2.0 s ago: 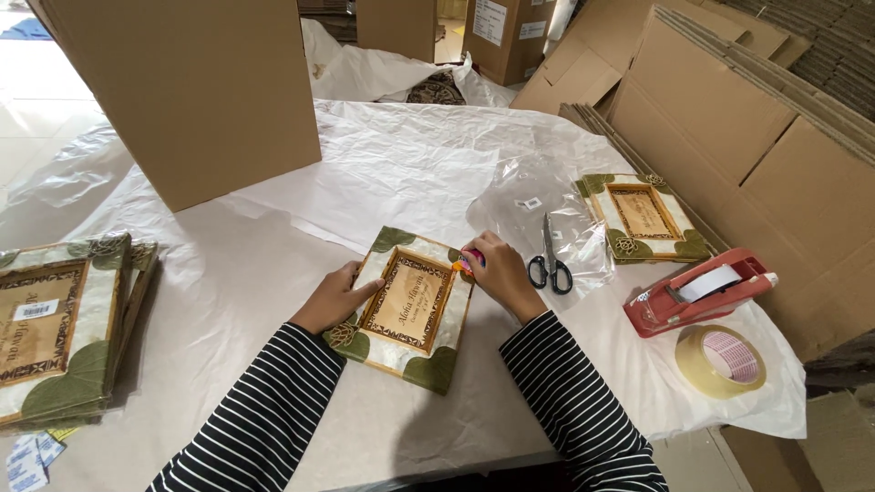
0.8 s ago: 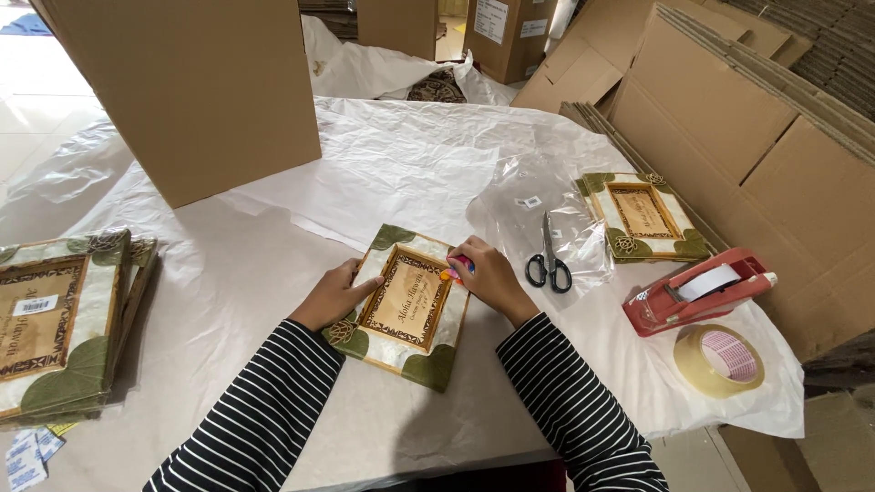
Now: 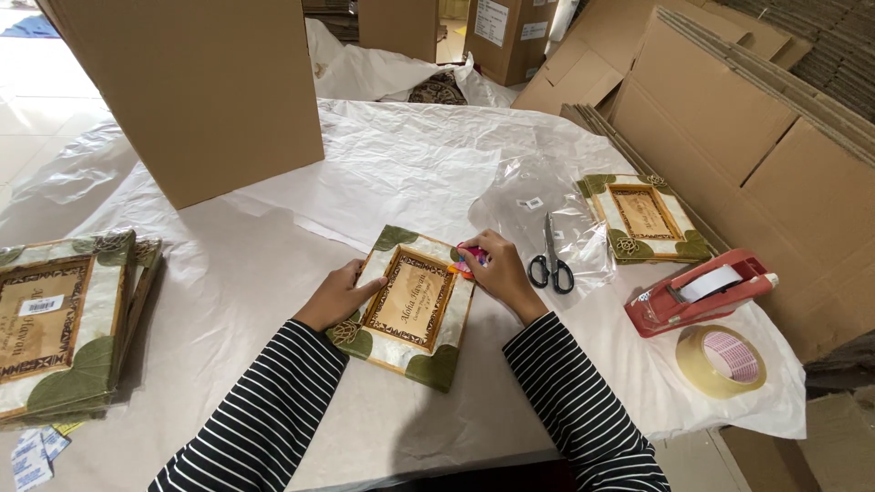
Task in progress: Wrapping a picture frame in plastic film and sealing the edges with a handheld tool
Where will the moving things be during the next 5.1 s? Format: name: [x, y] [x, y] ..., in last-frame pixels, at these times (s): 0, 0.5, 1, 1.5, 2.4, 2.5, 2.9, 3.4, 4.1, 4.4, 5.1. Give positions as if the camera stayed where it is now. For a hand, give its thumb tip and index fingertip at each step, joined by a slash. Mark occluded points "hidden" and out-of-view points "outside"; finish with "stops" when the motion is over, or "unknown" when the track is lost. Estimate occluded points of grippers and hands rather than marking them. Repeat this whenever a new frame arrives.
small pink and orange handheld tool: [466, 261] [471, 260] [467, 264] [476, 260] [465, 264] [465, 264] [470, 260] [468, 263] [487, 247] [464, 266] [478, 255]
right hand: [459, 252]/[460, 248] [463, 253]/[464, 251] [459, 258]/[459, 255] [471, 254]/[472, 251] [461, 257]/[461, 254] [458, 258]/[458, 255] [466, 256]/[467, 255] [462, 256]/[464, 253] [479, 238]/[481, 234] [455, 262]/[455, 256] [470, 246]/[471, 242]

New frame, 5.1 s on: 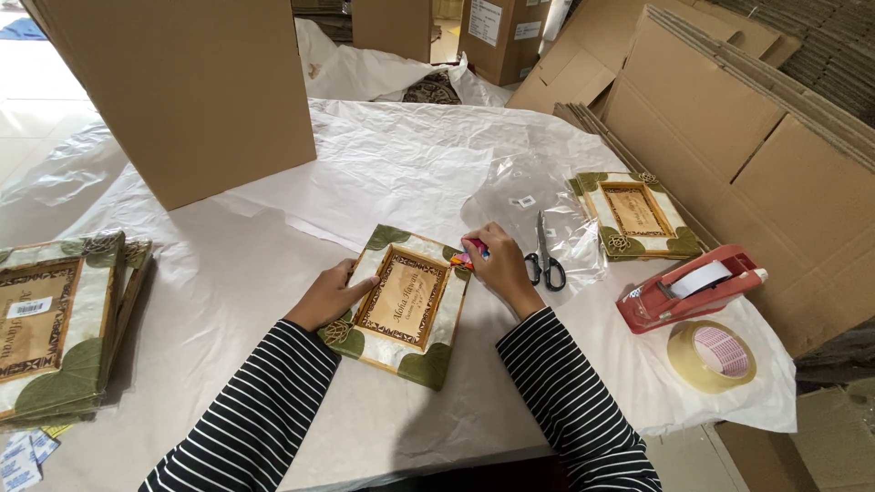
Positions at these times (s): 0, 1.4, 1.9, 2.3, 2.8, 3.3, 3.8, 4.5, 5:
right hand: [463, 244]/[463, 241] [466, 253]/[465, 251] [462, 255]/[461, 253] [465, 254]/[465, 251] [458, 257]/[457, 254] [464, 252]/[464, 249] [464, 254]/[463, 252] [464, 256]/[463, 253] [454, 261]/[452, 258]

